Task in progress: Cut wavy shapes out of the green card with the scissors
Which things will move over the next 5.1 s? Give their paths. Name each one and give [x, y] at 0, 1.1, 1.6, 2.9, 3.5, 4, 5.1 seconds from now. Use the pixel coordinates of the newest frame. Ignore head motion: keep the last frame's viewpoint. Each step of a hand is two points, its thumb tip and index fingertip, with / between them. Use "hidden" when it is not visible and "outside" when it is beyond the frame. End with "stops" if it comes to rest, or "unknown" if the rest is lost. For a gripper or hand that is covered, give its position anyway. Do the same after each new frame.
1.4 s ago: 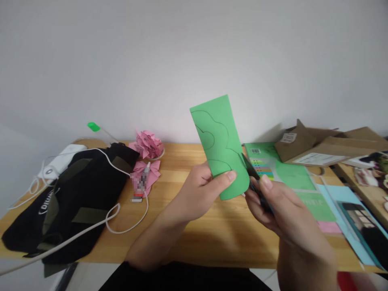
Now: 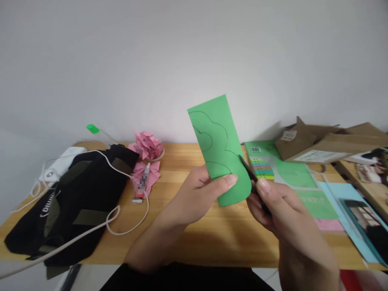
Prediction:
folded green card with wavy outlines: [220, 150] [227, 156] [228, 158] [228, 162] [229, 164] [229, 165] [231, 168]
small blue-handled scissors: [253, 181] [258, 185] [259, 185] [260, 190] stops
left hand: [238, 176]/[243, 190] [240, 184]/[232, 201] [241, 186]/[234, 204] [236, 192]/[234, 212] [237, 193]/[233, 211] [236, 196]/[233, 212] [236, 203]/[232, 216]
right hand: [258, 180]/[264, 216] [262, 183]/[274, 219] [263, 184]/[281, 222] [263, 189]/[284, 225] [261, 187]/[280, 222] [263, 190]/[283, 224] [262, 189]/[283, 219]

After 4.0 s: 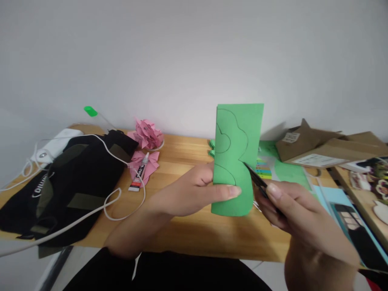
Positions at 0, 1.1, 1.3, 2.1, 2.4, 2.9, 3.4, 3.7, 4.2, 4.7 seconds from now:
left hand: [241, 191]/[236, 207] [240, 197]/[235, 210] [240, 196]/[234, 209] [239, 197]/[227, 210] [239, 199]/[228, 213] [235, 199]/[231, 209] [236, 201]/[230, 214] [233, 202]/[228, 215] [233, 201]/[226, 212] [232, 199]/[227, 211]

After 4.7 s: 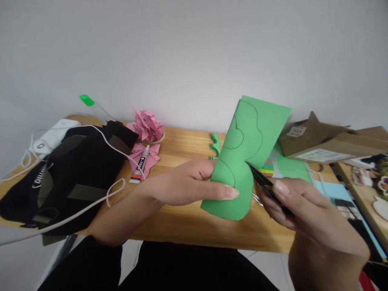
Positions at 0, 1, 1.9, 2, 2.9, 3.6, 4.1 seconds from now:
folded green card with wavy outlines: [242, 156] [236, 158] [247, 163] [246, 163] [236, 169] [254, 181] [249, 187]
small blue-handled scissors: [267, 184] [268, 188] [269, 193] [269, 193] hidden [305, 176] [285, 163]
left hand: [237, 193]/[231, 206] [230, 196]/[220, 209] [236, 203]/[229, 219] [236, 203]/[229, 220] [240, 210]/[242, 218] [245, 199]/[247, 188] [246, 168]/[220, 188]
right hand: [275, 182]/[282, 218] [277, 187]/[289, 225] [275, 192]/[290, 231] [273, 191]/[287, 228] unknown

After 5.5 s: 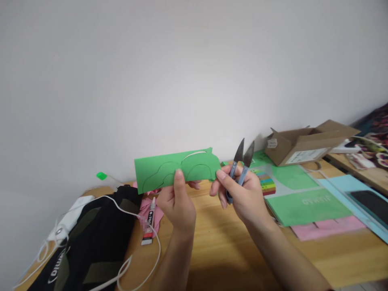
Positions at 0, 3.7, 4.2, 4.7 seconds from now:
folded green card with wavy outlines: [177, 168] [212, 178] [214, 180] [215, 181]
small blue-handled scissors: [239, 168] hidden [223, 196] hidden
left hand: [179, 172]/[195, 187] [200, 178]/[202, 210] [201, 177]/[204, 211] [201, 177]/[210, 211]

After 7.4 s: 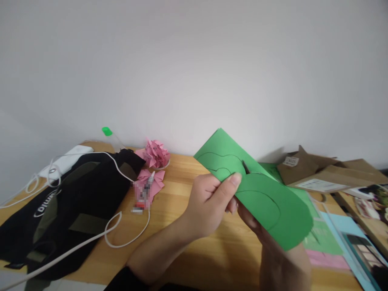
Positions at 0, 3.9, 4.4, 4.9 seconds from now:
folded green card with wavy outlines: [255, 188] [260, 215] [259, 218] [239, 192]
left hand: [240, 173]/[232, 214] [247, 192]/[223, 219] [248, 197]/[217, 222] [233, 179]/[213, 199]

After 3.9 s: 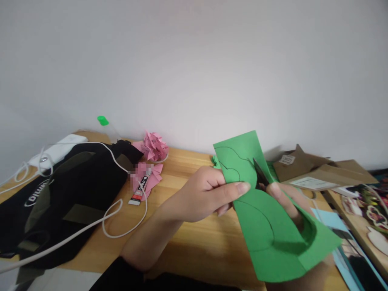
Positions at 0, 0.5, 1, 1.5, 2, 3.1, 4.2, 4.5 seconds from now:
folded green card with wavy outlines: [262, 209] [261, 211] [241, 186] [190, 186] [172, 224] [227, 232] [223, 194] [224, 194]
small blue-handled scissors: hidden hidden hidden [261, 246] [280, 256] [244, 209] [240, 209] [239, 210]
left hand: [250, 186]/[225, 211] [250, 191]/[218, 215] [235, 173]/[214, 193] [188, 186]/[176, 201] [174, 222]/[154, 236] [228, 211]/[221, 225] [220, 176]/[209, 190] [223, 177]/[211, 191]

